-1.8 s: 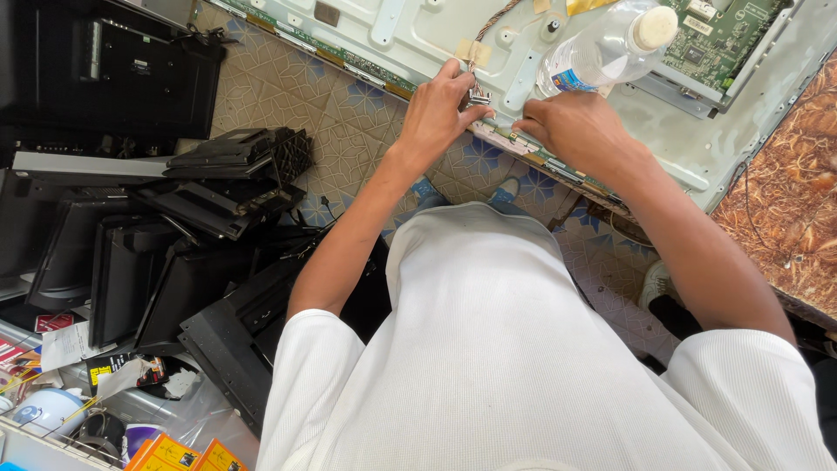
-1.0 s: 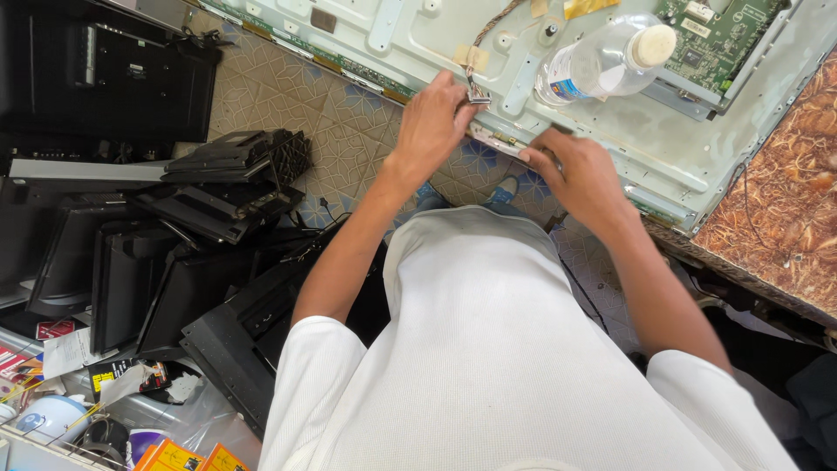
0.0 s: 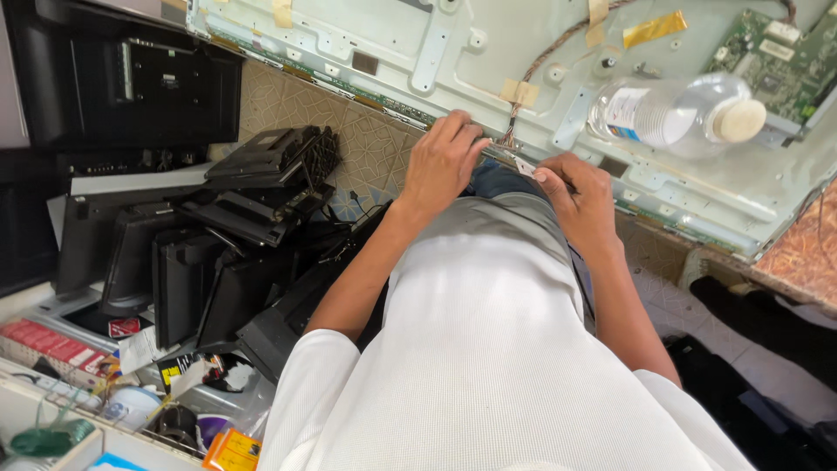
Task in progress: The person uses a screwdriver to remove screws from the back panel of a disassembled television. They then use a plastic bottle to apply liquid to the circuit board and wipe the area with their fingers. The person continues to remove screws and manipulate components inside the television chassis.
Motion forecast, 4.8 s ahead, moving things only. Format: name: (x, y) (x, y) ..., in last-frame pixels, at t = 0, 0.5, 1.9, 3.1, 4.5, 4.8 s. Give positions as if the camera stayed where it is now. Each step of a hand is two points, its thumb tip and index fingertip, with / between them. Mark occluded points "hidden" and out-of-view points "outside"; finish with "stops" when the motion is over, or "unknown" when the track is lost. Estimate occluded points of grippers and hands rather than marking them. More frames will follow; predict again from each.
clear-handled screwdriver: (528, 169) (527, 139) (431, 114) hidden hidden (409, 101)
left hand: (488, 142)/(478, 135) (474, 144)/(480, 130) (455, 145)/(471, 139) (459, 147)/(474, 131) (457, 156)/(475, 146) (455, 159)/(477, 131)
right hand: (540, 166)/(538, 172) (508, 141)/(518, 125) (451, 118)/(458, 123) (462, 108)/(454, 114) (435, 101)/(428, 109) (435, 94)/(416, 100)

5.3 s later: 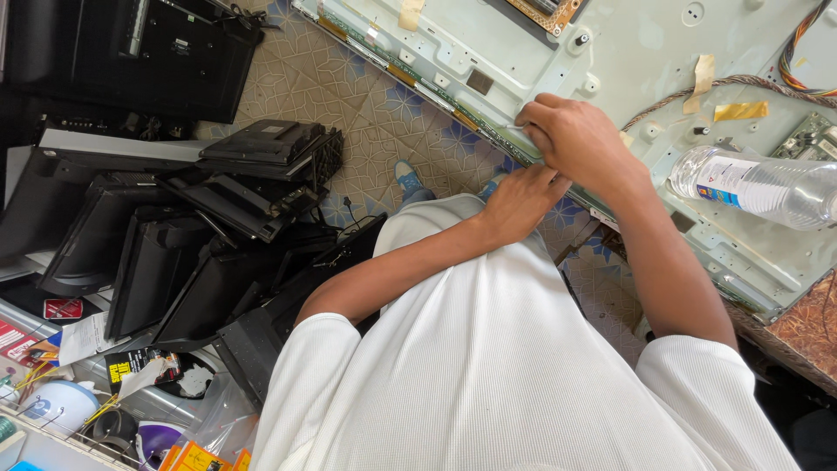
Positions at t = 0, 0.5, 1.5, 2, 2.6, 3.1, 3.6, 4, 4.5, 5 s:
clear-handled screwdriver: (521, 128) (499, 125) (504, 124) (421, 84) (395, 70) (402, 75) (389, 63) (389, 59) hidden hidden
left hand: (542, 185)/(561, 182) (536, 193)/(547, 197) (429, 99)/(434, 87) (413, 103)/(420, 88) (357, 94)/(365, 83) (357, 100)/(368, 93) (355, 105)/(366, 102) (357, 102)/(368, 101) (366, 109)/(374, 109) (366, 110)/(375, 109)
right hand: (526, 131)/(529, 130) (498, 140)/(505, 132) (497, 132)/(505, 133) (426, 95)/(419, 75) (399, 78)/(391, 65) (394, 78)/(388, 64) (402, 76)/(389, 68) (401, 79)/(385, 68) (404, 73)/(386, 65) (397, 75)/(389, 59)

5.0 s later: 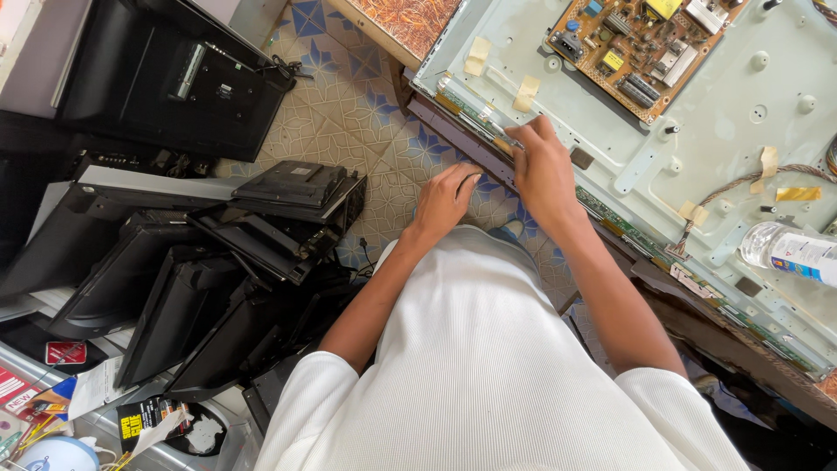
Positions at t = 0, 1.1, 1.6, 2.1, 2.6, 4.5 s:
clear-handled screwdriver: hidden (527, 124) (550, 107) (550, 108) (553, 109) (569, 109)
clear plastic bottle with white cap: (802, 253) (802, 253) (802, 253) (802, 253) (802, 253) (781, 233)
left hand: (477, 175)/(482, 174) (458, 181)/(459, 178) (489, 116)/(478, 127) (482, 120)/(479, 128) (484, 120)/(481, 125) (399, 136)/(400, 143)
right hand: (516, 148)/(509, 134) (516, 129)/(516, 111) (546, 113)/(548, 99) (546, 112)/(545, 99) (545, 113)/(546, 99) (795, 195)/(831, 209)

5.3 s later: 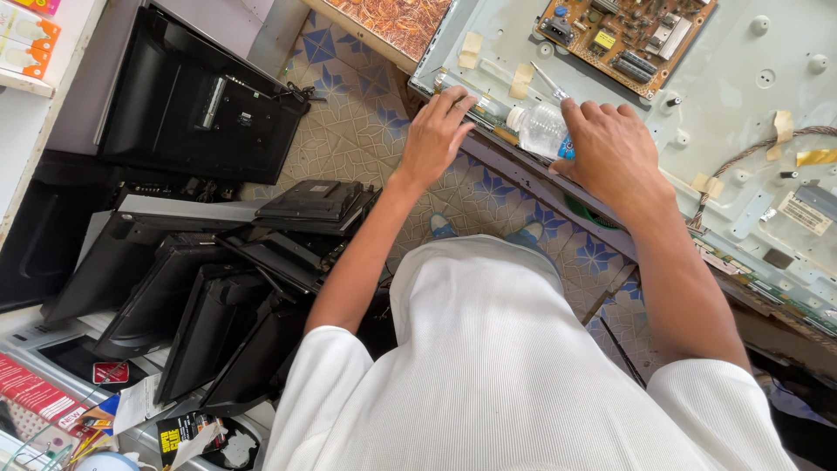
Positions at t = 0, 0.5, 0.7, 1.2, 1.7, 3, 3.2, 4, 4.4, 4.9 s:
clear-handled screwdriver: (555, 89) (555, 89) (555, 89) (555, 89) (555, 89) (557, 104) (548, 114) (565, 109) stops
clear plastic bottle with white cap: (556, 135) (546, 131) (543, 129) (563, 131) (791, 143) (703, 83) stops
long narrow green circuit board: (693, 246) (693, 246) (693, 246) (693, 246) (693, 246) (693, 246) (693, 246) (651, 222) (649, 221) (644, 224)
left hand: (473, 122)/(476, 100) (458, 114)/(468, 106) (456, 114)/(466, 108) (456, 113)/(467, 107) (461, 108)/(473, 98) (459, 112)/(460, 104) (454, 107)/(459, 106) (432, 98)/(436, 85) (423, 90)/(425, 83) (423, 95)/(423, 90)
right hand: (550, 175)/(568, 106) (547, 167)/(558, 104) (546, 167)/(555, 103) (560, 175)/(579, 100) (748, 131)/outside (553, 98)/(559, 91) (547, 108)/(549, 102) (484, 118)/(491, 115) (481, 128)/(489, 120) (481, 133)/(489, 127)

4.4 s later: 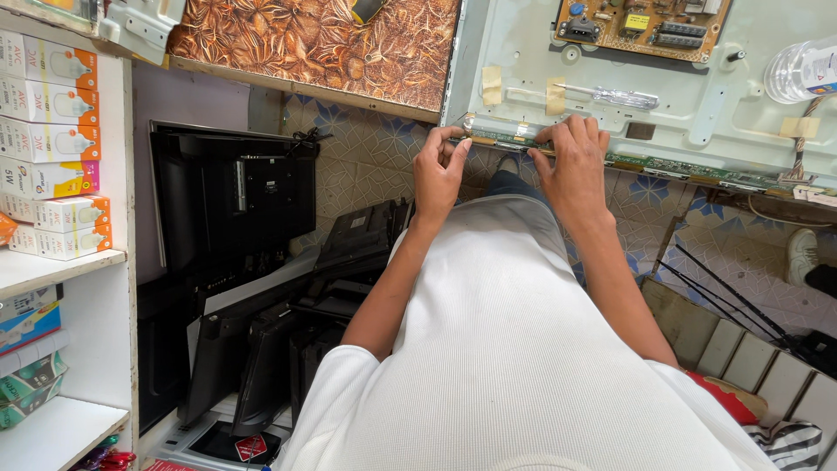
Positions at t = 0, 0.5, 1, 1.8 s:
long narrow green circuit board: (745, 181) (739, 184) (754, 195) (762, 202)
left hand: (463, 140)/(462, 131) (463, 143)/(460, 137) (472, 153)/(475, 138) (468, 157)/(475, 139)
right hand: (532, 153)/(540, 143) (533, 156)/(542, 150) (535, 169)/(542, 164) (528, 190)/(531, 189)

